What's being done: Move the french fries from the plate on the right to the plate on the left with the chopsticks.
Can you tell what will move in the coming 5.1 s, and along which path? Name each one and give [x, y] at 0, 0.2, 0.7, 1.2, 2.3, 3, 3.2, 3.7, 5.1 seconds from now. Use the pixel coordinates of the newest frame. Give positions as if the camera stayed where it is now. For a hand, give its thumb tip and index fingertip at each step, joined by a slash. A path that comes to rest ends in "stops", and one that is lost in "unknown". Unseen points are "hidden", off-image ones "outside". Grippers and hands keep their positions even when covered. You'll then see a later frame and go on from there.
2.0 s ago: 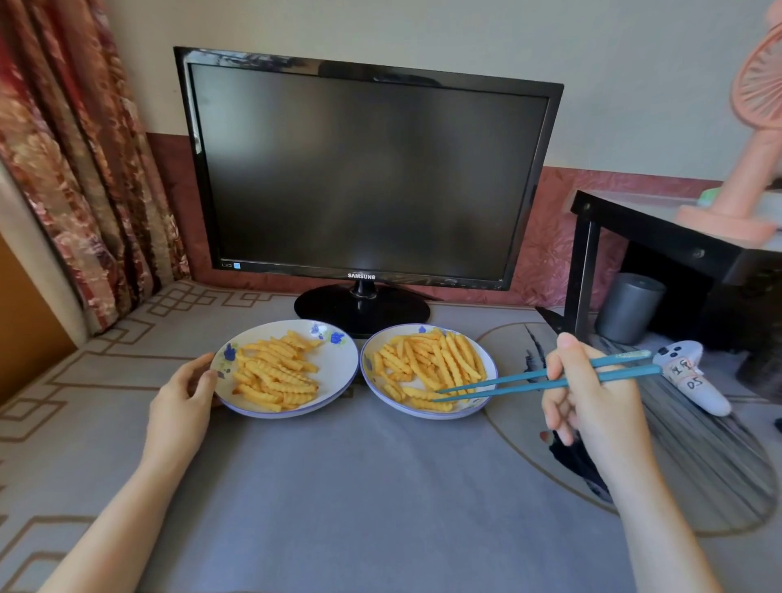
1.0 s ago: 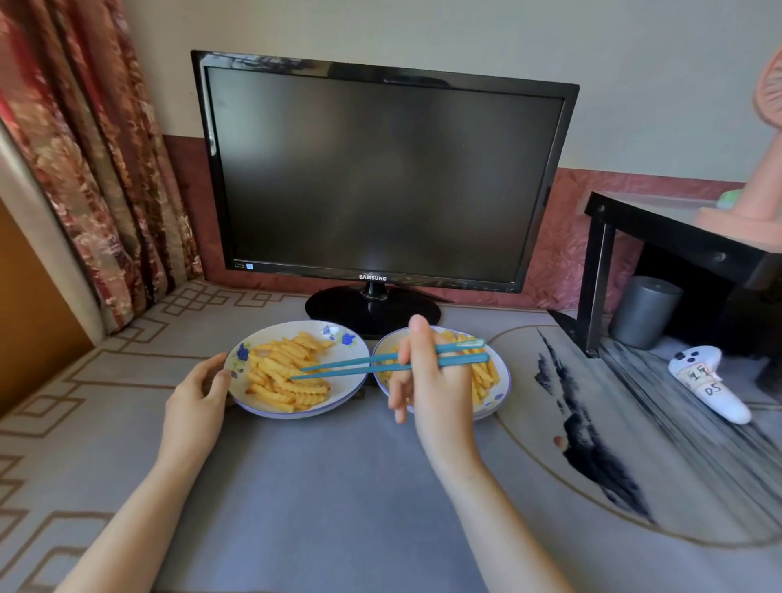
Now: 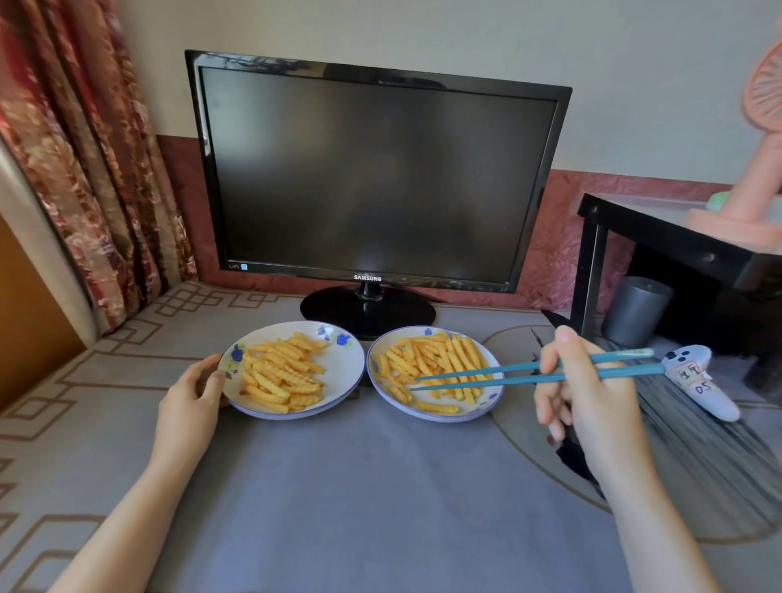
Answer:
pair of blue chopsticks: [538, 372] [556, 382] [552, 382] [511, 351] [516, 367] [507, 378] [497, 364] [396, 358] [545, 382]
crinkle-cut french fry: [438, 407] [438, 407] [427, 394] [381, 353] hidden hidden hidden hidden hidden
crinkle-cut french fry: [396, 390] [396, 390] [396, 390] [396, 390] [396, 390] [400, 384] [380, 359] [321, 361] [321, 362]
right hand: [565, 330]/[549, 371] [579, 336]/[566, 377] [584, 336]/[567, 379] [545, 308]/[524, 354] [538, 328]/[522, 369] [534, 338]/[516, 380] [529, 326]/[509, 366] [412, 323]/[400, 364] [577, 348]/[553, 389]

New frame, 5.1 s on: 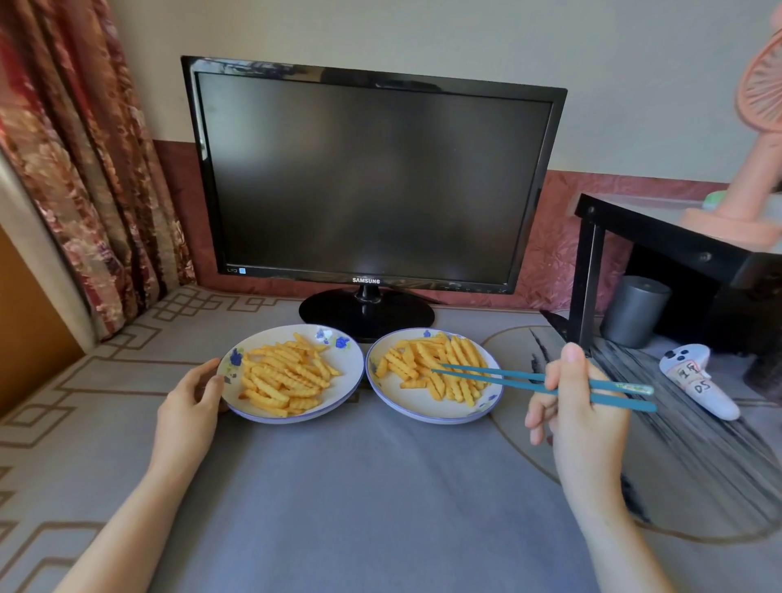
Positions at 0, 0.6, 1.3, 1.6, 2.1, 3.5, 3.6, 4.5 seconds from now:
pair of blue chopsticks: [544, 383] [420, 358] [517, 357] [488, 353] [486, 354] [482, 358] [502, 356] [514, 357]
crinkle-cut french fry: [429, 359] [322, 348] [305, 349] stops
right hand: [575, 349]/[552, 390] [449, 325]/[433, 365] [540, 326]/[522, 362] [507, 322]/[494, 357] [506, 321]/[489, 357] [504, 325]/[486, 363] [527, 323]/[508, 361] [542, 321]/[521, 359]

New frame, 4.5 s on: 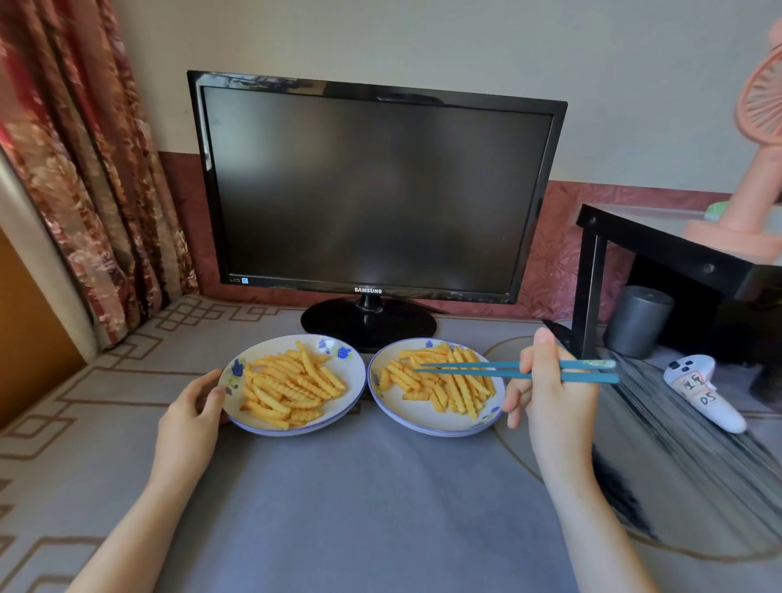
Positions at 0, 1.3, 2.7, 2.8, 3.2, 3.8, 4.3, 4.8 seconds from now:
pair of blue chopsticks: [517, 369] [503, 376] [401, 380] [421, 378] [482, 388] [484, 382] [394, 375] [497, 364]
crinkle-cut french fry: [402, 378] [402, 379] [314, 378] [315, 380] hidden hidden hidden hidden
short french fry: [384, 380] [384, 380] hidden hidden [393, 391] [387, 372] [300, 376] hidden
right hand: [545, 333]/[525, 372] [526, 339]/[511, 377] [424, 347]/[409, 388] [444, 343]/[429, 383] [500, 351]/[486, 394] [510, 348]/[490, 390] [416, 338]/[403, 381] [524, 331]/[504, 367]

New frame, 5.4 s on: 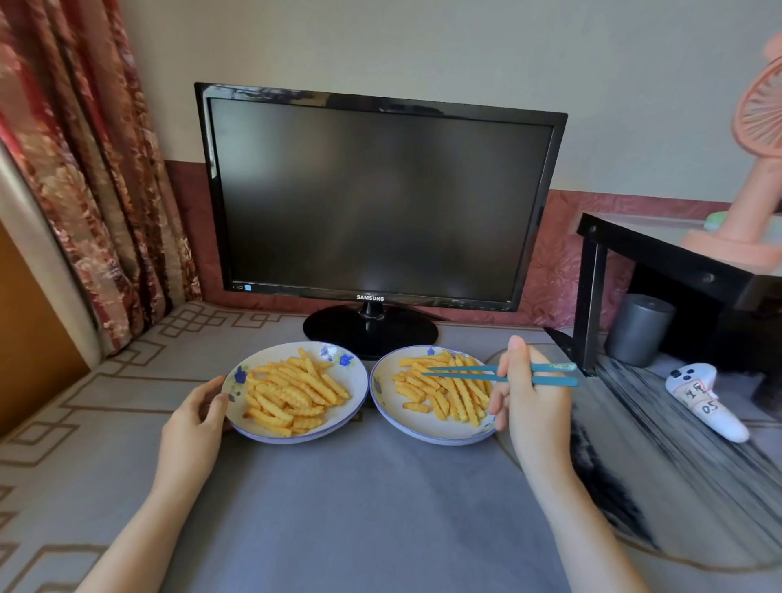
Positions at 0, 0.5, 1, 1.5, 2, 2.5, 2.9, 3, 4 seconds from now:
pair of blue chopsticks: [501, 373] [498, 367] [401, 365] [510, 363] [506, 374] [526, 372] [462, 367] [434, 369] [573, 393]
crinkle-cut french fry: [423, 369] [397, 358] [330, 375] hidden hidden hidden hidden hidden hidden
crinkle-cut french fry: hidden hidden hidden hidden [420, 375] [418, 363] [351, 359] [326, 365] hidden
right hand: [518, 340]/[504, 377] [528, 334]/[507, 372] [417, 330]/[405, 369] [529, 329]/[514, 367] [519, 337]/[506, 378] [555, 339]/[532, 377] [490, 331]/[473, 372] [463, 333]/[447, 376] [604, 359]/[581, 397]

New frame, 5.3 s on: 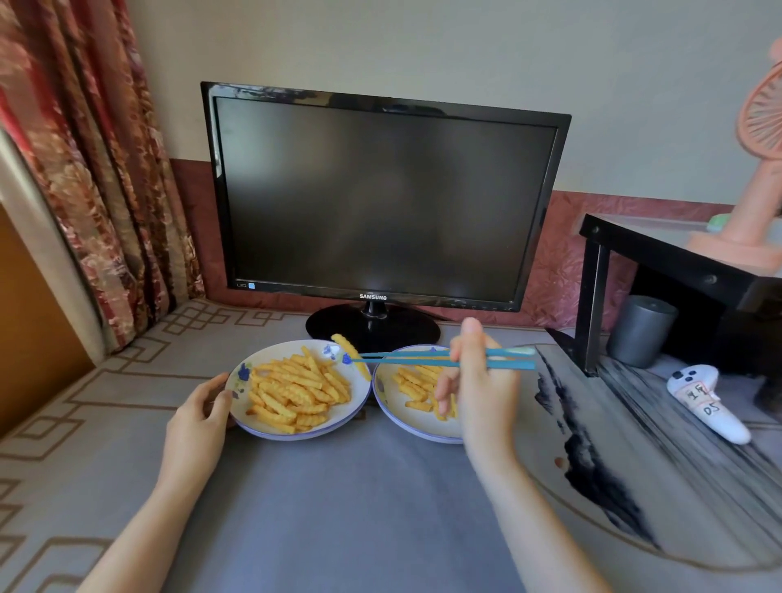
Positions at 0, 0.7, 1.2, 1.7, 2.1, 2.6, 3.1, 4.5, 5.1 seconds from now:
pair of blue chopsticks: [445, 357] [424, 351] [562, 401] [552, 408] [541, 398] [410, 358] [475, 363] [552, 394] [374, 357]
crinkle-cut french fry: [351, 355] [328, 361] [328, 361] [328, 361] [328, 361] hidden hidden hidden hidden
crinkle-cut french fry: hidden hidden [455, 403] [454, 404] [434, 384] [348, 365] [342, 372] hidden hidden
crinkle-cut french fry: hidden hidden hidden hidden hidden hidden hidden [435, 379] [298, 355]
right hand: [471, 325]/[456, 362] [442, 319]/[428, 357] [594, 370]/[571, 406] [574, 375]/[553, 412] [577, 366]/[552, 406] [428, 324]/[415, 363] [498, 331]/[482, 369] [578, 360]/[558, 398] [390, 326]/[379, 365]

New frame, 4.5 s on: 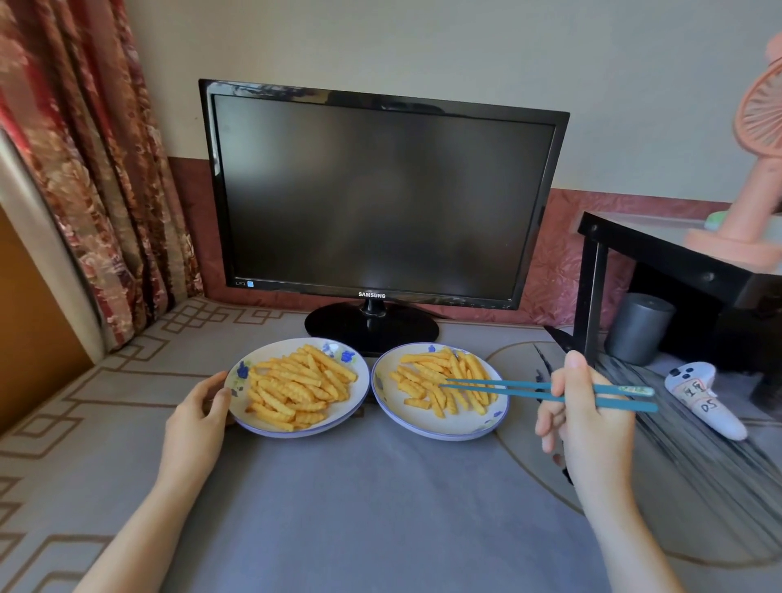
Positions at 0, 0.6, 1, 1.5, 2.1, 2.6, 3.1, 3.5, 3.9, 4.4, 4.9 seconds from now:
pair of blue chopsticks: [550, 391] [372, 355] [396, 357] [534, 382] [523, 384] [511, 376] [408, 370] [471, 362] [507, 386] [491, 387] [499, 384]
crinkle-cut french fry: [434, 377] [297, 352] hidden hidden hidden hidden hidden hidden hidden hidden hidden
crinkle-cut french fry: hidden hidden hidden [429, 373] [432, 373] [390, 351] [327, 362] stops
crinkle-cut french fry: hidden hidden hidden hidden hidden hidden hidden hidden hidden [411, 374] [393, 363]
right hand: [575, 357]/[556, 395] [389, 323]/[378, 363] [415, 326]/[402, 362] [555, 350]/[537, 386] [545, 352]/[528, 392] [547, 344]/[524, 380] [423, 337]/[413, 378] [492, 330]/[476, 365] [533, 359]/[514, 391] [512, 358]/[497, 392] [535, 356]/[516, 390]

